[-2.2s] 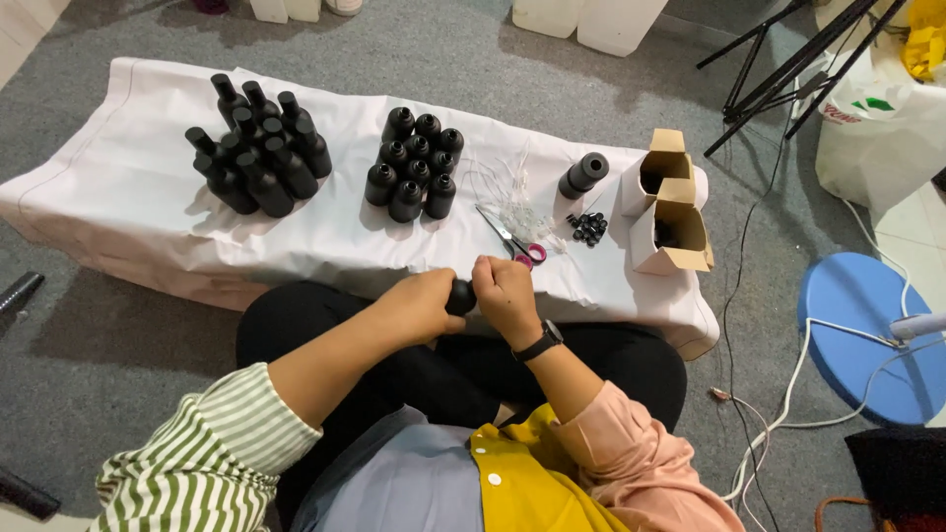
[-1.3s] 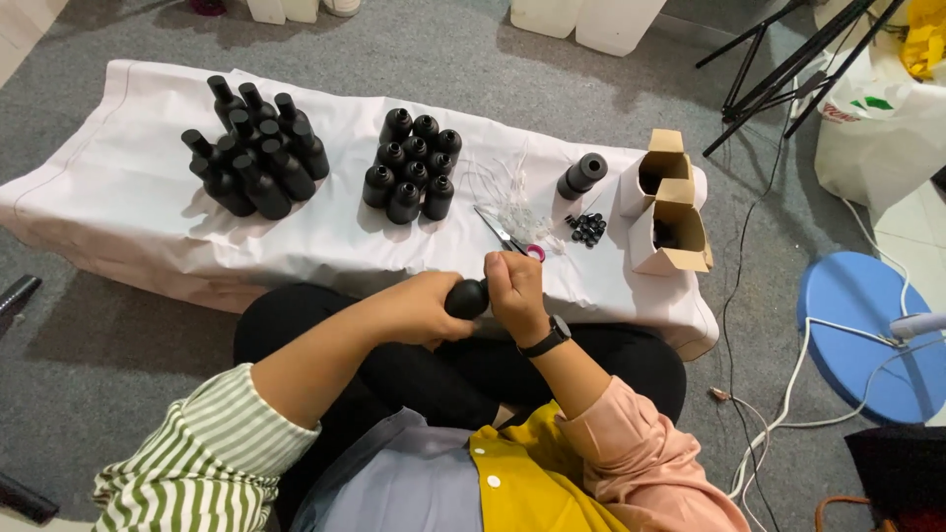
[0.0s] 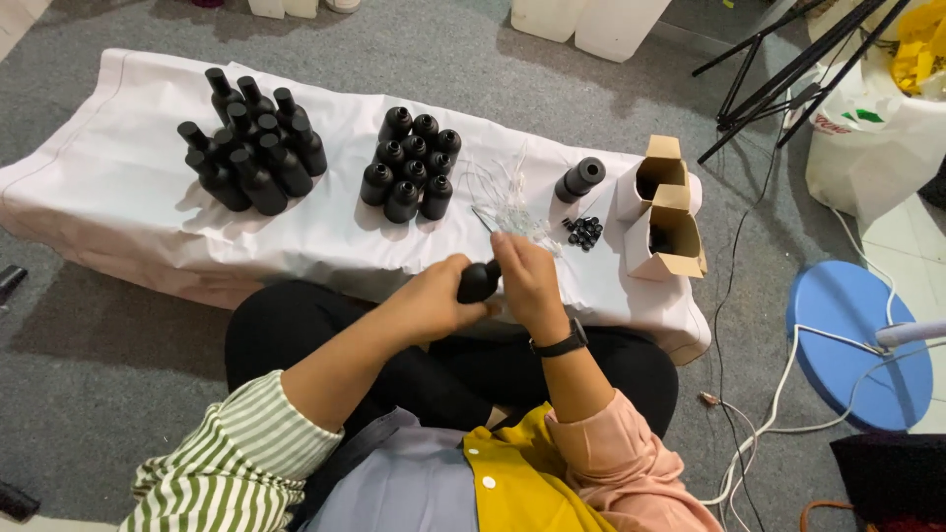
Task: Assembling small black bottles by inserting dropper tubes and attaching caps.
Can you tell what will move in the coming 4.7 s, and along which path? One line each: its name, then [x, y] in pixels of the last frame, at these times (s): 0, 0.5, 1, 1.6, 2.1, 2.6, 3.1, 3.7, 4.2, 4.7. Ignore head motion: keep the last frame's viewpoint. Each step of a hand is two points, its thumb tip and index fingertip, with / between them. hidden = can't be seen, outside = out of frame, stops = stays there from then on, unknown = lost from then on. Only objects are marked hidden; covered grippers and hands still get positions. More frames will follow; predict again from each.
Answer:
small black bottle with cap: [477, 281] [500, 251] [509, 274] [520, 276] [515, 290] [512, 271] [503, 295] [505, 281] [457, 287] [409, 187]
left hand: [488, 314]/[470, 284] [520, 275]/[492, 255] [511, 226]/[528, 216] [538, 232]/[555, 238] [512, 229]/[539, 248] [524, 231]/[542, 218] [518, 233]/[527, 259] [507, 242]/[507, 198] [435, 253]/[429, 223] [356, 224]/[296, 195]
right hand: [500, 235]/[501, 265] [520, 273]/[495, 227] [519, 295]/[513, 259] [531, 296]/[512, 265] [541, 292]/[488, 290] [499, 292]/[527, 256] [510, 309]/[499, 287] [539, 281]/[506, 257] [442, 301]/[464, 256] [397, 210]/[410, 150]

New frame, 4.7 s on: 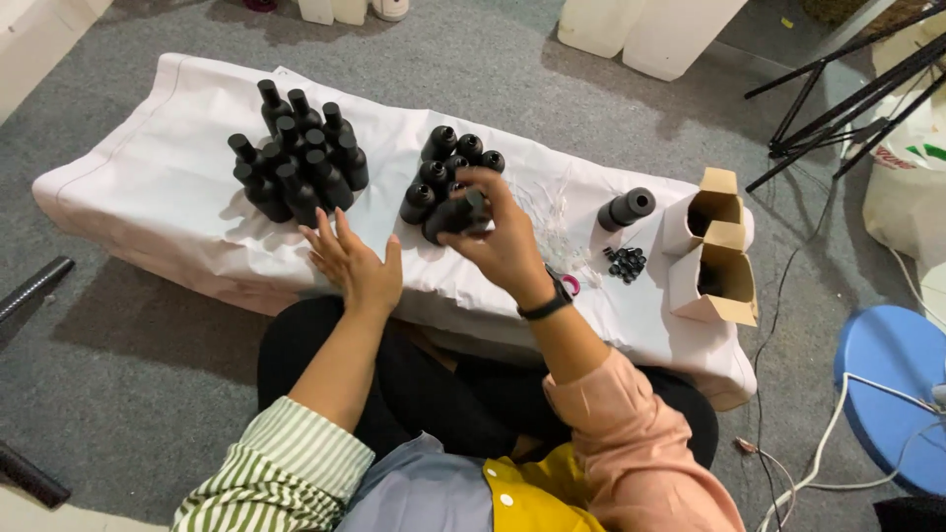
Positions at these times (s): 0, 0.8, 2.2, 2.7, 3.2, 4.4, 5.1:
small black bottle with cap: [457, 216] [374, 144] stops
left hand: [395, 243]/[338, 211] [392, 246]/[348, 212] [392, 253]/[354, 221] [398, 257]/[369, 226] [516, 291]/[530, 274] [546, 312]/[513, 251] [540, 285]/[513, 243]
right hand: [442, 238]/[460, 179] [381, 157]/[361, 119] [481, 246]/[485, 221] [548, 269]/[548, 254] [577, 273]/[573, 264] [522, 250]/[529, 234] [551, 231]/[556, 226]

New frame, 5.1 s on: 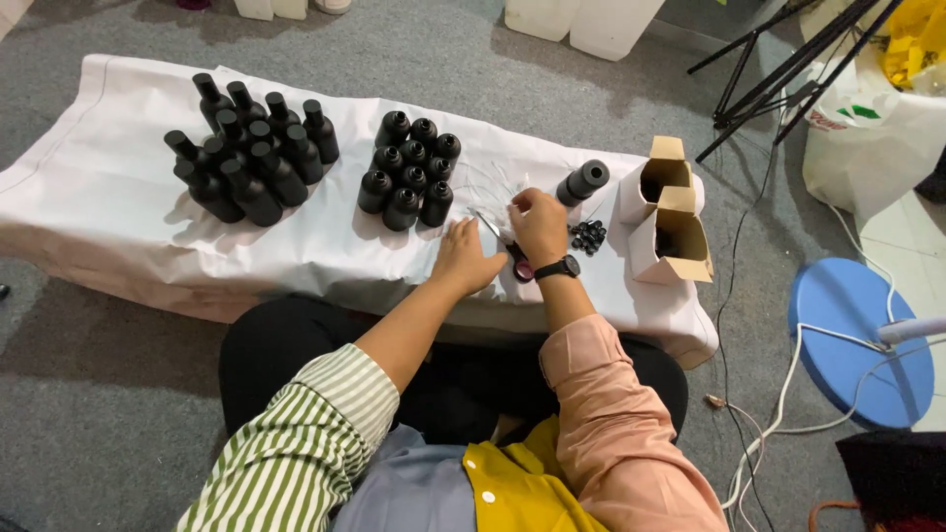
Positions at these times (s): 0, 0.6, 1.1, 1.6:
clear plastic dropper tube: hidden hidden [534, 191] [550, 181]
left hand: [506, 261]/[476, 223] [517, 219]/[496, 186] [517, 208]/[490, 169] [517, 214]/[479, 163]
right hand: [512, 208]/[517, 202] [520, 185]/[533, 182] [534, 189]/[545, 180] [554, 176]/[566, 159]

